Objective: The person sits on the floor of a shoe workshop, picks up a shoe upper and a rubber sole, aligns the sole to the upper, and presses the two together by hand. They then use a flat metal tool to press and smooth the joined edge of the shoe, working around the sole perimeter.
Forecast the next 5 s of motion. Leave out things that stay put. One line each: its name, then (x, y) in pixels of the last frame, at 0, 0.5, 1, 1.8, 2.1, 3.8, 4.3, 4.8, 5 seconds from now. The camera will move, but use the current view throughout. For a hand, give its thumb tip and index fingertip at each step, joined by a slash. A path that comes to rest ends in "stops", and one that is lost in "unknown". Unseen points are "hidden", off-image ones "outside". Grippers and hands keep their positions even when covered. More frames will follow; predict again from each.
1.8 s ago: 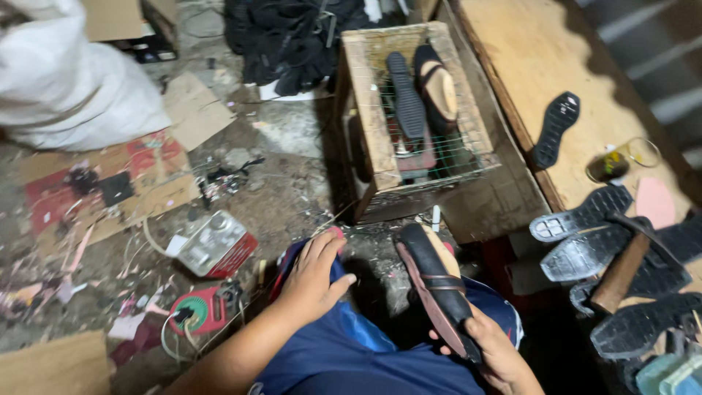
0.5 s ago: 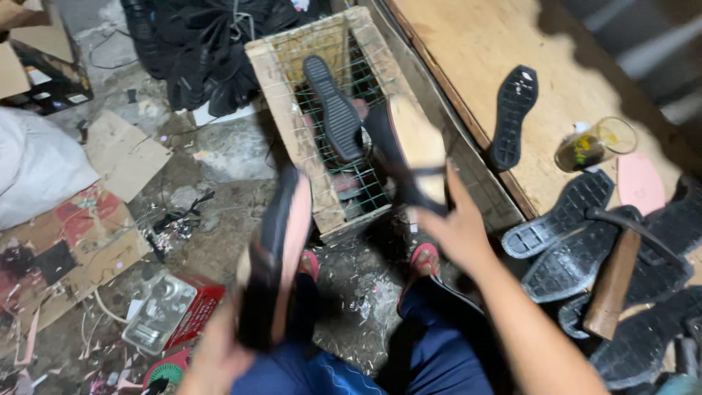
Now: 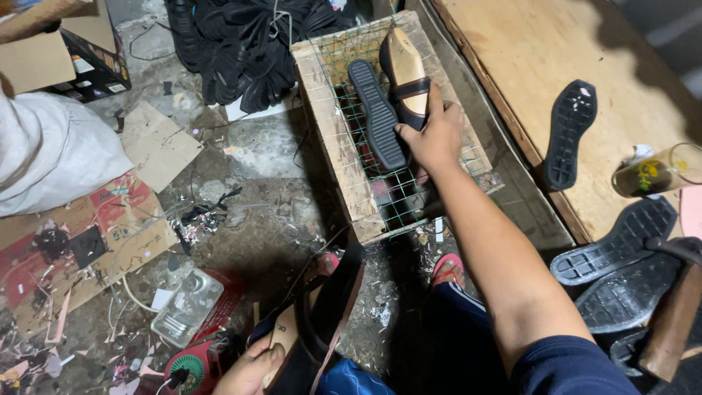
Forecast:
black strap shoe on a last: (315, 324) (315, 328) (319, 332) (386, 198) (380, 195) hidden hidden hidden (397, 199)
black strap shoe on a last: (406, 79) (409, 90) (410, 101) stops
left hand: (291, 333)/(303, 313) (288, 340)/(308, 313) (285, 347)/(321, 349) (297, 390)/(314, 378) (293, 385)/(311, 372) unknown
right hand: (386, 119)/(434, 50) (394, 123)/(442, 82) (351, 388)/(316, 329) (377, 235)/(393, 200) (383, 221)/(382, 178) unknown

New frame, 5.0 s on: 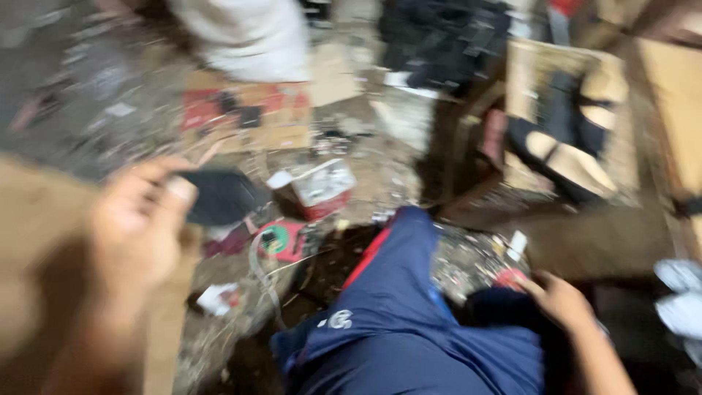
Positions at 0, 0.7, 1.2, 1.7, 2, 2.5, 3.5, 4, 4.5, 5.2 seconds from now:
black strap shoe on a last: (559, 162) (559, 162) (559, 162) (559, 162) (559, 162) (559, 162) (558, 154) (468, 322) (528, 354) (473, 284)
black ribbed rubber sole: (559, 104) (559, 104) (564, 109) (491, 117) (454, 222) (457, 217) (462, 212) (388, 187) (475, 325) (593, 335)
black ribbed rubber sole: (214, 196) (691, 270) outside (630, 80) (559, 101) (561, 103) (552, 129) stops
left hand: (184, 188)/(184, 167) (621, 132)/(607, 126) (588, 121)/(571, 102) (527, 138)/(526, 112) (472, 243)/(468, 206) (471, 234)/(471, 213) (476, 223)/(482, 203) (402, 211)/(413, 189) (490, 298)/(510, 305) (461, 275)/(461, 253)
right hand: (513, 273)/(525, 271) outside/(649, 314) outside/(675, 272) (663, 106)/(634, 96) (556, 129)/(574, 113) (555, 132)/(577, 127) (563, 177)/(569, 149) (502, 305)/(480, 317) (533, 305)/(546, 281) (631, 357)/(596, 321)

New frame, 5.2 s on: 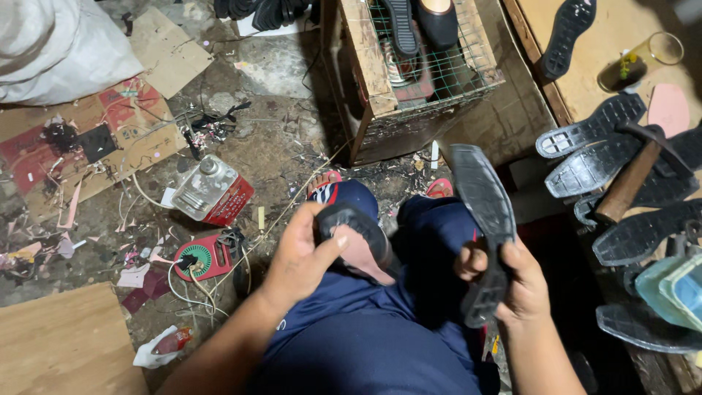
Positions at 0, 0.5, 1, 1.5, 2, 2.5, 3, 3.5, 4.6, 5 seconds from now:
black strap shoe on a last: (355, 244) (307, 213) (302, 205) (291, 202) (290, 207) (287, 209) (274, 229) (270, 236) (281, 202) (282, 204)
black ribbed rubber sole: (485, 233) (450, 212) (358, 249) (323, 240) (319, 238) (319, 244) (305, 259) (300, 263) (287, 188) (284, 189)
left hand: (342, 239)/(336, 214) (311, 199)/(301, 146) (300, 205)/(310, 158) (312, 228)/(309, 165) (309, 222)/(308, 173) (304, 220)/(305, 176) (284, 236)/(288, 197) (274, 241)/(285, 206) (243, 135)/(242, 129) (254, 155)/(249, 149)
right hand: (510, 247)/(479, 222) (466, 228)/(425, 196) (366, 262)/(355, 232) (345, 252)/(339, 234) (341, 252)/(335, 235) (341, 254)/(334, 238) (327, 273)/(323, 254) (324, 272)/(321, 258) (332, 245)/(336, 199) (327, 248)/(330, 200)

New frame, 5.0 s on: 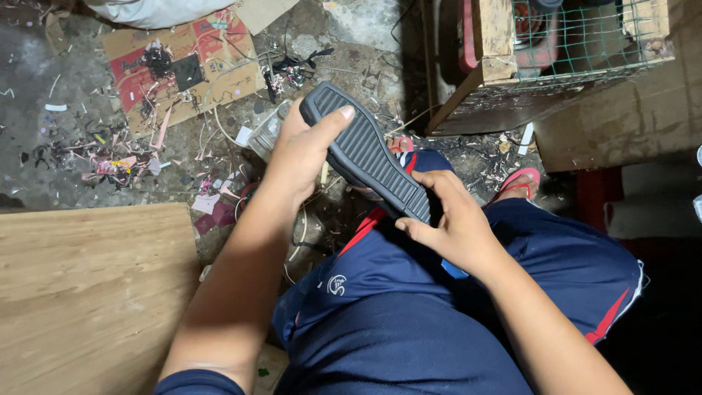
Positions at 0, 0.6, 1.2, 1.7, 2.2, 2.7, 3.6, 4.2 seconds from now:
black strap shoe on a last: (364, 170) (478, 221) (485, 225) (481, 240) (488, 238) (477, 240) (489, 247) (487, 229)
black ribbed rubber sole: (367, 154) (462, 239) (474, 245) (466, 257) (493, 275) (483, 273) (492, 274) (496, 260)
left hand: (343, 110)/(337, 101) (416, 204)/(414, 177) (445, 237)/(447, 189) (544, 248)/(499, 220) (510, 169)/(529, 206) (513, 187)/(515, 203) (532, 240)/(539, 199) (497, 267)/(502, 195)
right hand: (401, 227)/(415, 175) (525, 297)/(551, 272) (530, 280)/(539, 271) (517, 299)/(529, 288) (531, 273)/(550, 246) (510, 264)/(532, 242) (507, 264)/(530, 247) (503, 277)/(543, 229)

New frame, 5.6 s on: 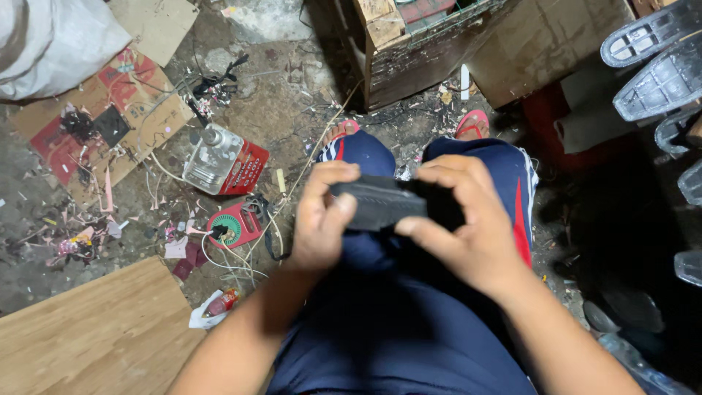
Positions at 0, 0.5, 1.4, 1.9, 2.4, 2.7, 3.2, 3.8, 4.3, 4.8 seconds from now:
black strap shoe on a last: (384, 192) (384, 188) (393, 186) (399, 189) (400, 195) (396, 194) (370, 191) (378, 187) (433, 191) (432, 192)
black ribbed rubber sole: (380, 210) (382, 209) (390, 206) (397, 207) (400, 214) (393, 215) (365, 211) (381, 210) (429, 215) (432, 215)
left hand: (353, 202)/(356, 175) (342, 200)/(351, 177) (386, 209)/(368, 180) (394, 205)/(393, 189) (393, 209)/(389, 199) (383, 212)/(379, 181) (368, 221)/(363, 180) (366, 213)/(363, 183) (414, 221)/(423, 180) (430, 211)/(423, 183)
right hand: (409, 221)/(425, 174) (413, 219)/(426, 191) (408, 205)/(427, 192) (407, 207)/(420, 197) (404, 212)/(422, 200) (406, 210)/(425, 192) (387, 212)/(397, 198) (408, 218)/(420, 183) (455, 216)/(465, 193) (453, 211)/(465, 199)

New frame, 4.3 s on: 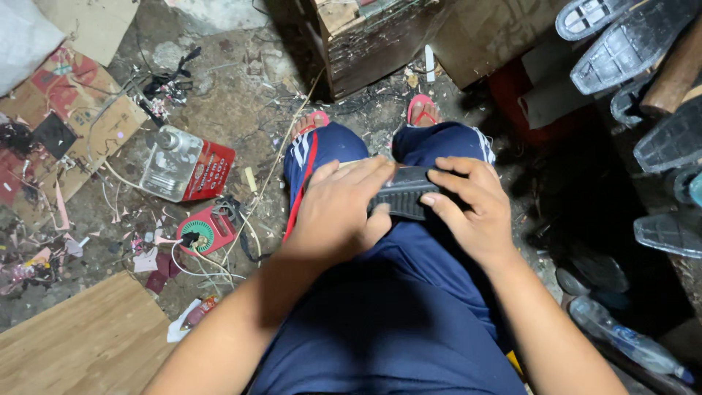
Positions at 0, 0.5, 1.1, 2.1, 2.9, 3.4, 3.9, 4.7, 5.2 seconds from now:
black strap shoe on a last: (400, 178) (400, 179) (414, 183) (411, 190) (403, 151) (371, 195) (375, 191) (369, 196) (379, 197)
black ribbed rubber sole: (399, 203) (402, 202) (418, 206) (414, 209) (394, 144) (372, 222) (376, 216) (369, 214) (378, 216)
left hand: (384, 210)/(389, 167) (399, 199)/(390, 170) (401, 202)/(389, 175) (432, 207)/(425, 179) (399, 153)/(385, 109) (344, 229)/(350, 199) (372, 213)/(375, 194) (388, 219)/(386, 192) (398, 225)/(393, 198)
right hand: (425, 201)/(433, 177) (423, 196)/(433, 183) (444, 206)/(458, 188) (455, 212)/(468, 201) (424, 248)/(469, 174) (397, 241)/(401, 199) (388, 216)/(402, 205) (393, 219)/(416, 185) (409, 227)/(423, 209)

